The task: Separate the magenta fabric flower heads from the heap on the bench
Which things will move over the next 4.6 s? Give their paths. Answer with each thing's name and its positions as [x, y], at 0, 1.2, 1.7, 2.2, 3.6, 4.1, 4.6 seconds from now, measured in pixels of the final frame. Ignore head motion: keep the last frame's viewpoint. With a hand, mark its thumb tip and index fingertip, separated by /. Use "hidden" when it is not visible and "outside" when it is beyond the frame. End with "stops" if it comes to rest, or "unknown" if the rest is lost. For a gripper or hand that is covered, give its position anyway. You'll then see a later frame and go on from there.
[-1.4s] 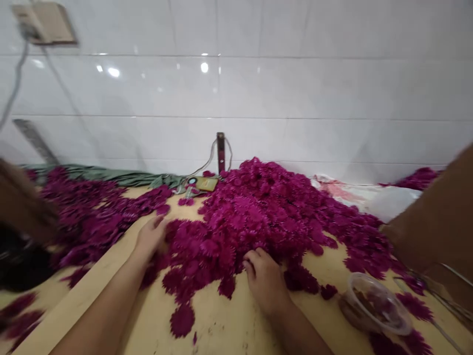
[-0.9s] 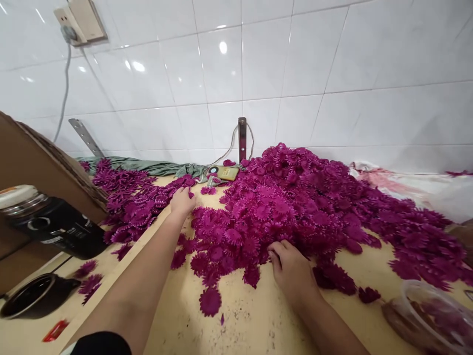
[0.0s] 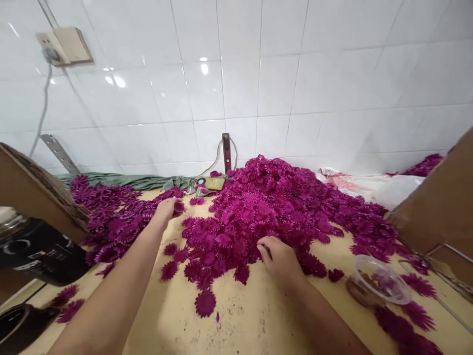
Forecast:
stack of magenta fabric flower heads: [178, 207] hidden hidden hidden [282, 232] outside [408, 312]

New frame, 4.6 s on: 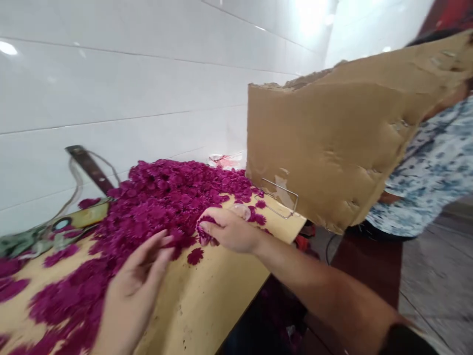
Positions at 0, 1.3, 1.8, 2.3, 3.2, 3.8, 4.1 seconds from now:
stack of magenta fabric flower heads: [206, 229] [113, 282] [126, 277] [120, 278] [116, 279] [118, 280] [111, 283]
right hand: [201, 223]/[206, 233] [158, 195]/[153, 186] [125, 267]/[116, 276] [124, 239]/[120, 230] [119, 280]/[118, 279] [162, 215]/[156, 217] [146, 225]/[159, 232]

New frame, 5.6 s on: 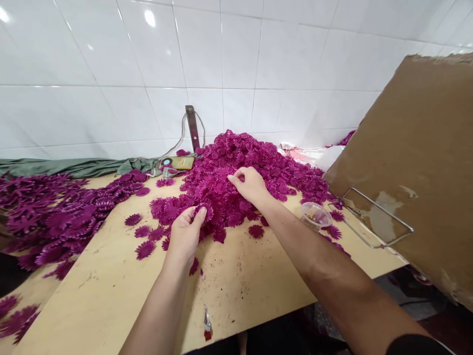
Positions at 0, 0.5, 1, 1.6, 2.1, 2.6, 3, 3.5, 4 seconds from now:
stack of magenta fabric flower heads: [205, 211] [216, 219] [211, 223] [214, 216] [211, 229] [218, 221] [202, 219] [212, 222] [204, 230]
magenta fabric flower head: hidden hidden hidden hidden [234, 206] [241, 202] [231, 204] [208, 213] hidden
left hand: [212, 207]/[208, 210] [220, 214]/[220, 226] [210, 212]/[208, 229] [219, 215]/[216, 225] [227, 224]/[220, 216] [222, 219]/[214, 221] [213, 212]/[206, 206] [223, 218]/[219, 231] [208, 214]/[206, 232]
right hand: [229, 177]/[233, 178] [211, 206]/[215, 213] [215, 214]/[214, 214] [220, 191]/[221, 197] [232, 208]/[238, 205] [241, 200]/[239, 203] [232, 203]/[227, 198] [214, 216]/[209, 218] [231, 191]/[232, 198]

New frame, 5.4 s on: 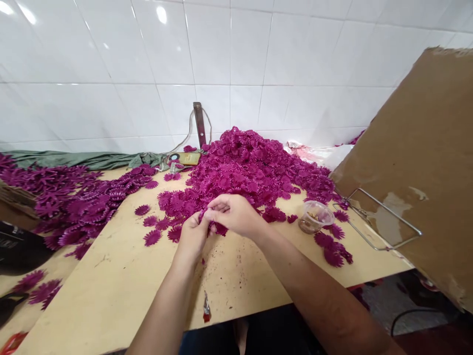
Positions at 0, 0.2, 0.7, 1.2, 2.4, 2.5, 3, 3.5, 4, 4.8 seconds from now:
stack of magenta fabric flower heads: [209, 216] [212, 218] [209, 216] [200, 217] [207, 217] [207, 218] [206, 218] [207, 226] [206, 223] [208, 220]
left hand: [218, 208]/[212, 224] [215, 210]/[219, 223] [216, 211]/[210, 219] [205, 211]/[198, 223] [207, 210]/[207, 225] [213, 215]/[208, 230] [209, 212]/[202, 226] [210, 219]/[202, 232] [212, 210]/[204, 229] [208, 211]/[200, 229]
right hand: [207, 213]/[207, 206] [214, 211]/[211, 212] [214, 208]/[212, 208] [212, 186]/[214, 185] [206, 208]/[205, 211] [219, 195]/[216, 196] [206, 219]/[211, 212] [243, 183]/[238, 182] [199, 231]/[206, 225] [209, 213]/[209, 210]

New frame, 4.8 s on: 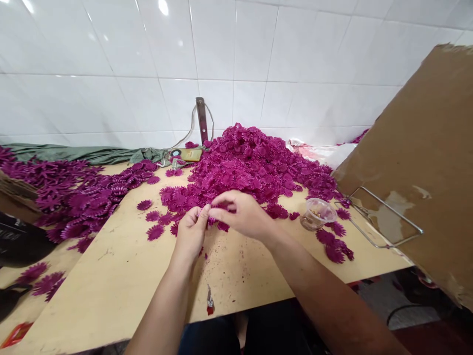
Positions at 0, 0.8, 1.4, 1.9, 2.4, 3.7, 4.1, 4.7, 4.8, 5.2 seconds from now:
stack of magenta fabric flower heads: [211, 215] [211, 219] [213, 216] [206, 215] [212, 223] [206, 217] [214, 211] [199, 215] [203, 216] [197, 219]
magenta fabric flower head: hidden hidden hidden hidden hidden hidden hidden [220, 179] [218, 184] [213, 187]
left hand: [212, 206]/[204, 224] [216, 212]/[211, 217] [220, 214]/[213, 221] [212, 209]/[202, 223] [211, 215]/[202, 231] [213, 209]/[203, 222] [215, 208]/[206, 219] [202, 209]/[199, 216] [203, 210]/[202, 217] [196, 213]/[197, 213]
right hand: [213, 208]/[212, 205] [230, 186]/[230, 183] [217, 208]/[214, 207] [225, 192]/[220, 191] [239, 183]/[238, 188] [202, 219]/[208, 217] [232, 182]/[231, 183] [211, 171]/[223, 184] [210, 180]/[219, 186] [208, 186]/[216, 194]

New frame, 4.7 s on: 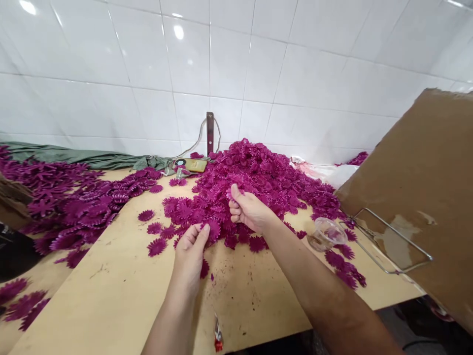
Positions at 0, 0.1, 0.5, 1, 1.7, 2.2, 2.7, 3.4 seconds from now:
stack of magenta fabric flower heads: [211, 231] [214, 232] [207, 234] [211, 241] [211, 224] [222, 225] [222, 225] [230, 223]
magenta fabric flower head: [233, 193] [231, 198] [225, 200] hidden hidden hidden hidden hidden
left hand: [214, 225]/[209, 231] [216, 225]/[212, 233] [208, 229]/[206, 228] [217, 227]/[216, 233] [218, 208]/[208, 204] [228, 221]/[221, 225] [225, 213]/[215, 226] [234, 215]/[229, 215]
right hand: [225, 185]/[236, 199] [223, 194]/[231, 200] [220, 199]/[227, 208] [206, 222]/[227, 236] [211, 221]/[220, 222] [225, 222]/[228, 219] [221, 227]/[228, 222] [231, 219]/[239, 216]

